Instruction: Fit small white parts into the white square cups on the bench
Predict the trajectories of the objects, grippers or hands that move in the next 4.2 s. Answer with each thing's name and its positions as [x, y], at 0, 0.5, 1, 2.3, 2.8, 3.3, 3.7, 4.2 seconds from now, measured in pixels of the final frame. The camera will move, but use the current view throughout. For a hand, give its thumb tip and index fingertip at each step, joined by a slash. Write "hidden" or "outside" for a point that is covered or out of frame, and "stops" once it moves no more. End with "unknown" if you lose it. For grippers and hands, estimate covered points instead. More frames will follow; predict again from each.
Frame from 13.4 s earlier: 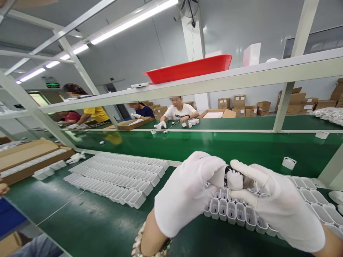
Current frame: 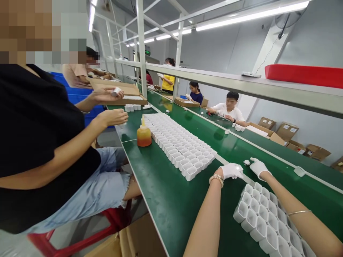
small white part with black circuit board: [247, 162] [252, 166] outside outside outside outside hidden hidden
right hand: [247, 161]/[247, 159] [251, 158]/[251, 161] outside outside outside outside outside outside

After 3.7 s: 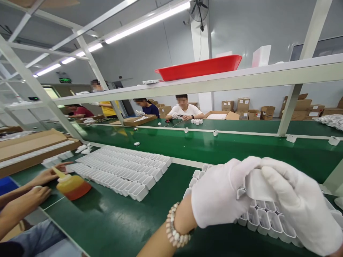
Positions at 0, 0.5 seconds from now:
white square plastic cup: [258, 185] [247, 186]
left hand: [252, 192]/[258, 161] [250, 190]/[242, 180]
right hand: [256, 169]/[248, 176] [237, 187]/[234, 181]

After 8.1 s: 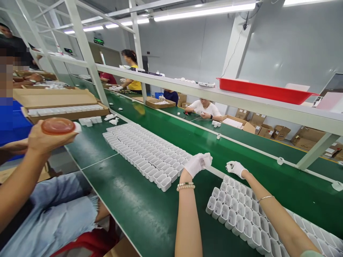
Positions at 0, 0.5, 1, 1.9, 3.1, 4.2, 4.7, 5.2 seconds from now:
white square plastic cup: hidden [225, 156] [294, 218] [314, 226] [317, 225] [282, 231] [288, 237] [298, 229]
small white part with black circuit board: [229, 167] [262, 178] outside [341, 242] [330, 231] [311, 242] [321, 248] [326, 239]
right hand: [222, 155]/[222, 151] [259, 172]/[255, 168] [334, 242]/[327, 213] [341, 251]/[319, 226] [323, 255]/[331, 222] outside/[342, 228] outside outside

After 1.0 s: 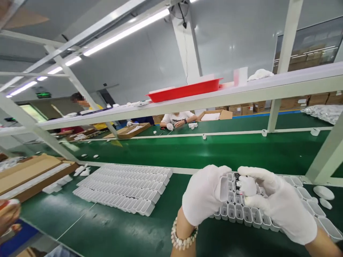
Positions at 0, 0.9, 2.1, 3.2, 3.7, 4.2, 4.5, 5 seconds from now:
white square plastic cup: [222, 188] [229, 190] [233, 187] [235, 199] [237, 202] [232, 195] [231, 194] [239, 180]
small white part with black circuit board: [247, 186] [242, 193] [238, 187] [240, 200] [242, 202] [236, 195] [234, 194] [242, 179]
left hand: [223, 174]/[220, 164] [232, 181]/[234, 166] [232, 180]/[233, 163] [217, 199]/[216, 186] [220, 201]/[220, 187] [229, 189]/[225, 171] [236, 188]/[236, 172] [236, 185]/[237, 158]
right hand: [240, 195]/[238, 174] [237, 201]/[232, 187] [232, 210]/[237, 180] [234, 230]/[236, 183] [235, 228]/[235, 186] [236, 231]/[243, 188] [234, 224]/[234, 193] [236, 182]/[233, 167]

